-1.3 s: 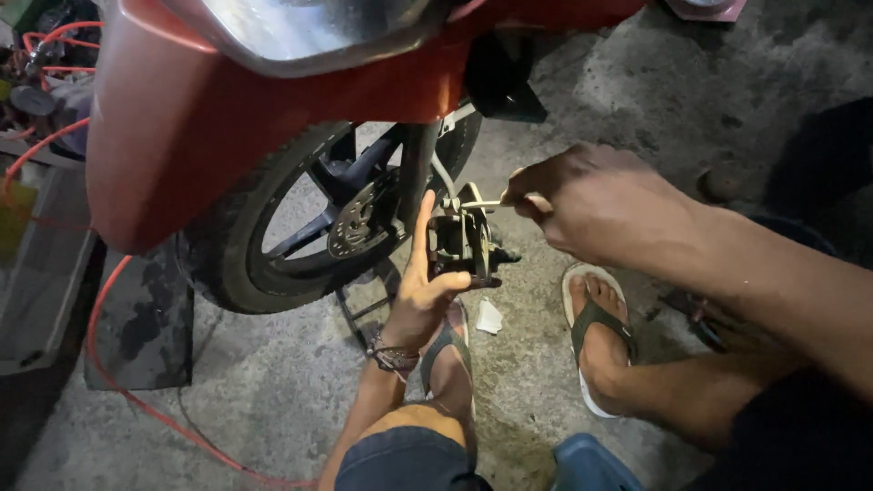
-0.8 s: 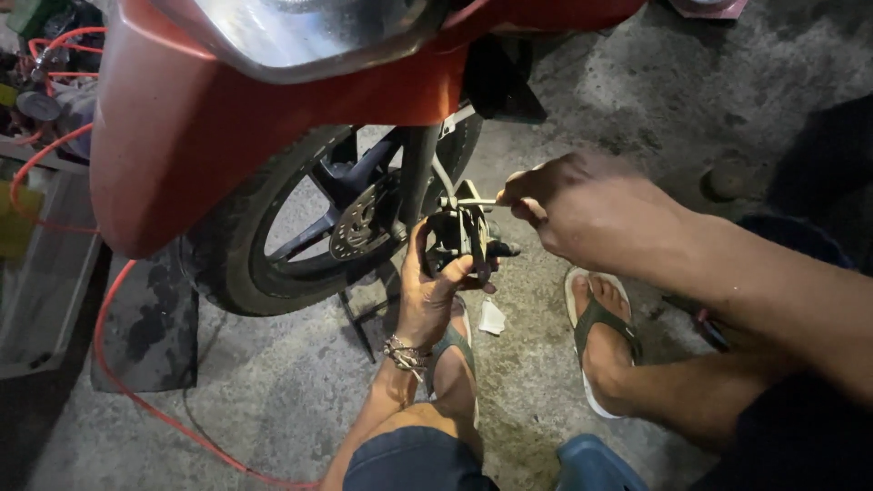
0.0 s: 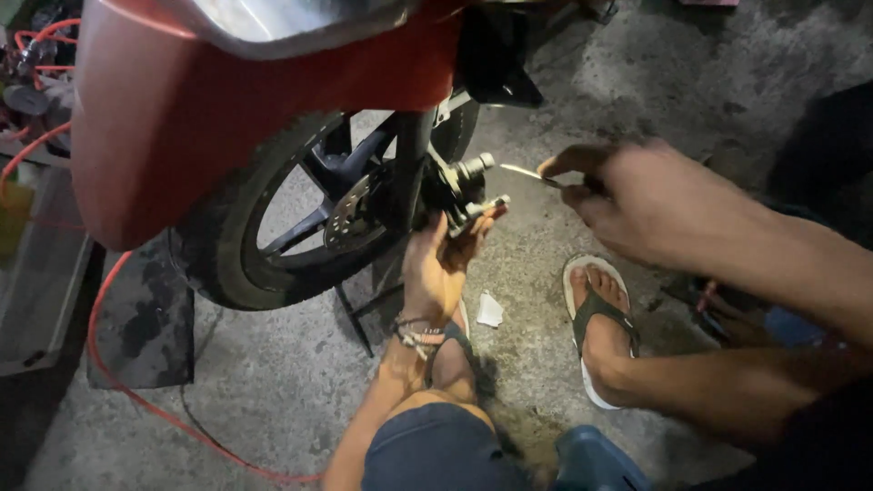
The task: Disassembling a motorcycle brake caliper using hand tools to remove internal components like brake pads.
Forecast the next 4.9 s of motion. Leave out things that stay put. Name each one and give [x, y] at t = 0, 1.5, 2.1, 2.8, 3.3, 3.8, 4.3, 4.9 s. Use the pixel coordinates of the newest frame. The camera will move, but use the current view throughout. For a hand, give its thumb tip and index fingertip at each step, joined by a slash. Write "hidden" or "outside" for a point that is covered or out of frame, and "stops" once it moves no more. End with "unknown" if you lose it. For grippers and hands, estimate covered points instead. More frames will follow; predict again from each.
motorcycle brake caliper: [458, 194] [464, 180] [469, 208] [464, 218] [467, 221] [477, 219] stops
green-handled flat screwdriver: [557, 183] [527, 227] [524, 251] [491, 281] [489, 288] [494, 294] [500, 284] [489, 295]
left hand: [446, 216]/[457, 193] [466, 200]/[466, 172] [441, 197]/[449, 200] [442, 183]/[442, 206] [442, 180]/[461, 192] [445, 181]/[452, 187] [446, 175]/[481, 191] [444, 181]/[472, 193]
right hand: [573, 198]/[555, 181] [539, 245]/[511, 221] [510, 252]/[513, 257] [480, 284]/[471, 283] [486, 290]/[475, 275] [488, 283]/[484, 268] [502, 285]/[477, 274] [487, 290]/[471, 281]

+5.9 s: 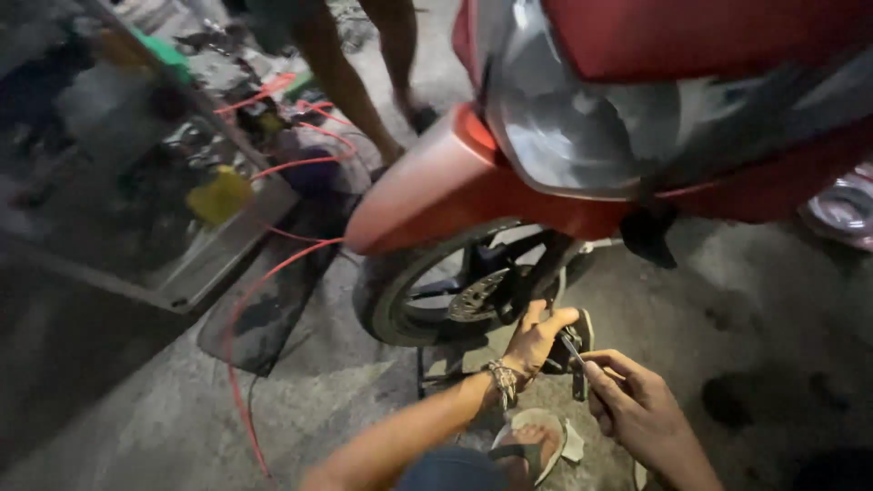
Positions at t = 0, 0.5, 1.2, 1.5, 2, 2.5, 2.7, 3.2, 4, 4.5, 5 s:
motorcycle brake caliper: [572, 342] [552, 338] [552, 353] [555, 357] [551, 351] [548, 354] [550, 353] [537, 353] [559, 352] [556, 348] [563, 341]
green-handled flat screwdriver: [584, 368] [607, 365] [589, 324] [593, 338] [602, 321] [590, 317] [588, 315] [587, 316] [595, 316] [601, 345] [599, 345]
left hand: [570, 312]/[560, 307] [566, 311]/[555, 319] [561, 334]/[564, 351] [560, 306]/[565, 320] [564, 298]/[569, 318] [544, 302]/[547, 324] [541, 304]/[546, 317] [540, 311]/[541, 330] [539, 309]/[552, 321] [547, 307]/[557, 317] [560, 312]/[557, 313]
right hand: [587, 368]/[570, 381] [602, 359]/[596, 349] [579, 334]/[589, 335] [578, 341]/[582, 344] [577, 329]/[594, 332] [586, 318]/[593, 321] [586, 310]/[583, 316] [573, 317]/[577, 320] [589, 313]/[593, 320] [567, 350]/[581, 345] [578, 347]/[583, 355]

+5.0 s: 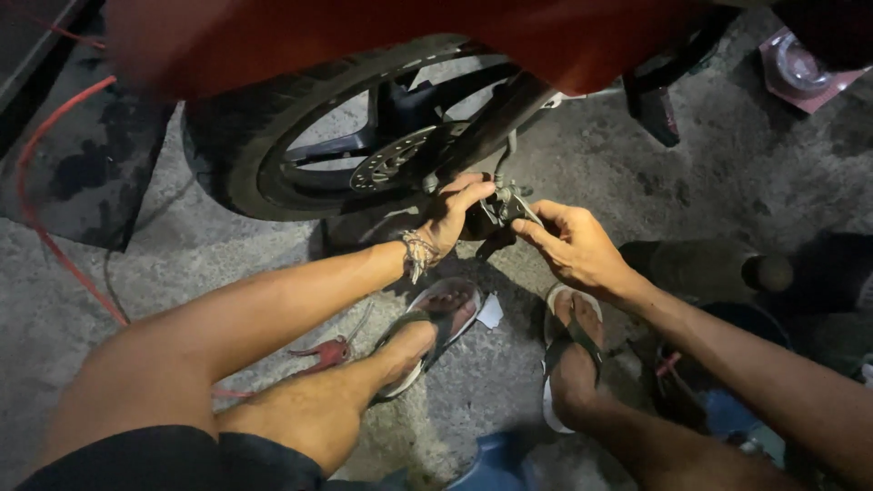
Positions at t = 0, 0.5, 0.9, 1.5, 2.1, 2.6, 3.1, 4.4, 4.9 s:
motorcycle brake caliper: [496, 215] [496, 218] [487, 207] [495, 207] [484, 207] [474, 212] [480, 212] [514, 233] [513, 230]
green-handled flat screwdriver: [540, 226] [540, 224] [539, 197] [555, 194] [571, 193] [555, 200] [577, 198] [576, 238] [563, 248]
left hand: [496, 179]/[490, 176] [496, 175]/[491, 185] [499, 169]/[483, 165] [492, 155]/[473, 169] [457, 183]/[464, 176] [451, 179]/[457, 175] [436, 185]/[439, 230] [485, 202]/[497, 211] [484, 193]/[484, 198]
right hand: [515, 228]/[519, 236] [514, 227]/[524, 239] [517, 189]/[527, 220] [534, 185]/[540, 214] [591, 213]/[556, 182] [574, 208]/[561, 195] [589, 205]/[588, 207] [568, 251]/[558, 258] [540, 252]/[547, 276]

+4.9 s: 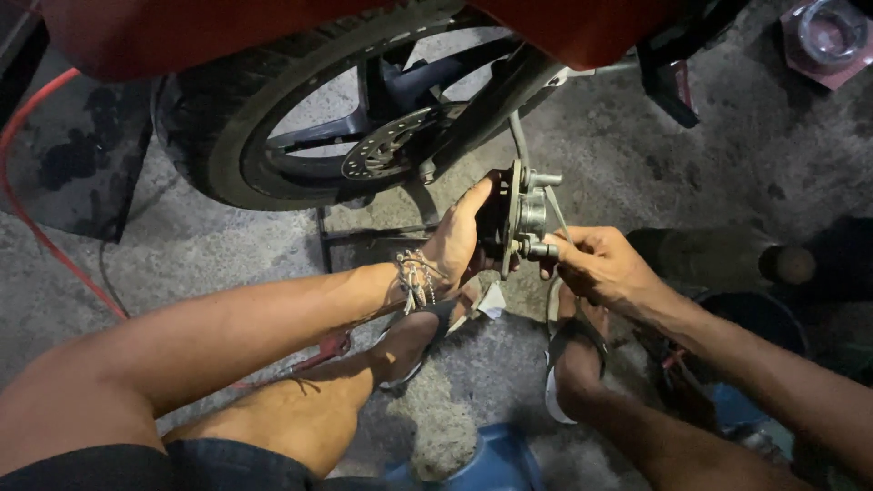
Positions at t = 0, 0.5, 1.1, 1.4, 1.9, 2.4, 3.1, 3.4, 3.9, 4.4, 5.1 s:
motorcycle brake caliper: [516, 218] [530, 228] [522, 229] [518, 227] [540, 221] [524, 215] [532, 214] [535, 216] stops
green-handled flat screwdriver: [569, 239] [583, 238] [592, 222] hidden hidden hidden [543, 278] [543, 278] [543, 278] [543, 278] hidden
black phone with flashlight: [668, 87] [668, 87] [668, 87] [668, 87] [668, 87] [668, 87] [669, 66] [672, 70] [660, 87] [671, 86] [735, 106]
left hand: [485, 179]/[486, 183] [519, 182]/[526, 207] [507, 216]/[521, 195] [526, 164]/[506, 182] [538, 157]/[520, 197] [533, 194]/[510, 174] [544, 202]/[530, 186] [543, 202]/[533, 194] [550, 198]/[536, 194] [552, 198]/[515, 195] [548, 198]/[531, 205]
right hand: [545, 242]/[552, 267] [549, 247]/[556, 251] [563, 240]/[570, 243] [532, 249]/[538, 245] [595, 226]/[570, 219] [529, 223]/[521, 211] [660, 93]/[683, 88] [668, 87]/[676, 97] [646, 113]/[681, 99] [662, 124]/[700, 98] [743, 153]/[773, 154]

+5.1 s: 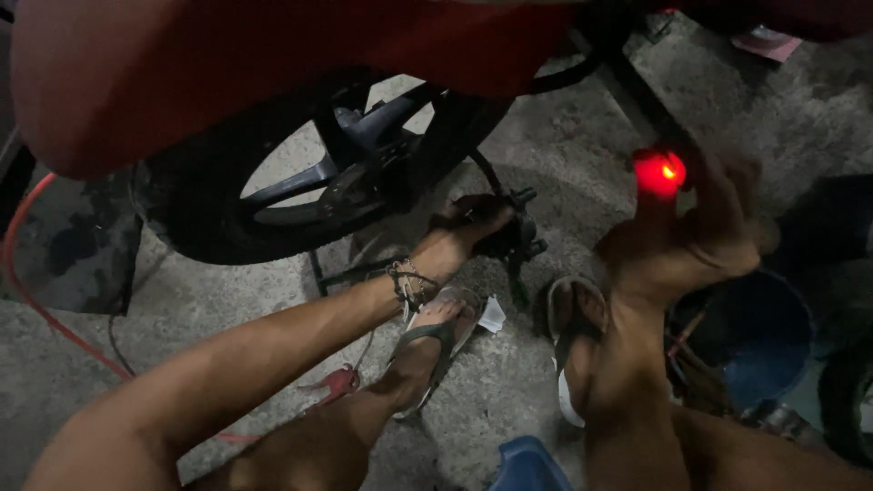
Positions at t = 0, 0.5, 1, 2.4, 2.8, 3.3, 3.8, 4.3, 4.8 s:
motorcycle brake caliper: [507, 229] [506, 229] [494, 236] [495, 241] [496, 243] [497, 242] [499, 246] [494, 238] [493, 238]
black phone with flashlight: [641, 104] [653, 103] [658, 192] [369, 45] [464, 33] [498, 33] [480, 46] stops
left hand: [506, 211]/[499, 217] [505, 209]/[504, 210] [497, 212]/[501, 214] [495, 196]/[498, 237] [485, 198]/[492, 243] [482, 198]/[494, 238] [490, 201]/[447, 249] [487, 186]/[481, 234] [486, 234]/[479, 229]
right hand: [655, 145]/[675, 144] [671, 139]/[694, 133] [694, 309]/[741, 255] [476, 67]/[436, 34] [583, 51]/outside [550, 56]/[609, 73] [660, 157]/[686, 133] [503, 263]/[526, 216] [505, 264]/[523, 222]

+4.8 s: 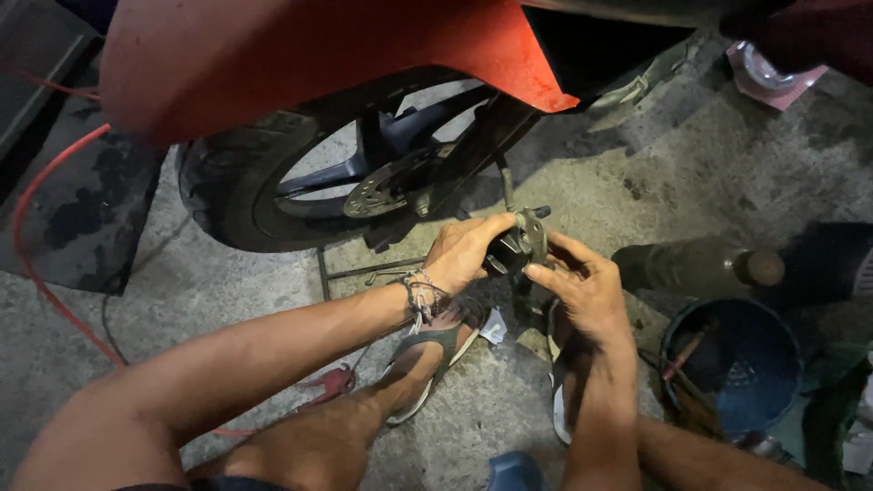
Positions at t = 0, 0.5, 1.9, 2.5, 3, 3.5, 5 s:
motorcycle brake caliper: [520, 247] [517, 247] [518, 261] [545, 244] [543, 243] [513, 239] [500, 237]
green-handled flat screwdriver: hidden [533, 295] [659, 298] [654, 338] [658, 340] [640, 272] [549, 260]
left hand: [519, 240]/[507, 237] [522, 220]/[504, 231] [516, 275]/[511, 250] [541, 252]/[527, 206] [531, 260]/[516, 209] [497, 231]/[527, 227] [482, 210]/[499, 221]
right hand: [527, 273]/[547, 234] [551, 295]/[552, 276] [671, 315]/[677, 316] [655, 344]/[673, 354] [665, 355]/[678, 351] [593, 287]/[610, 295] [556, 267]/[554, 261]

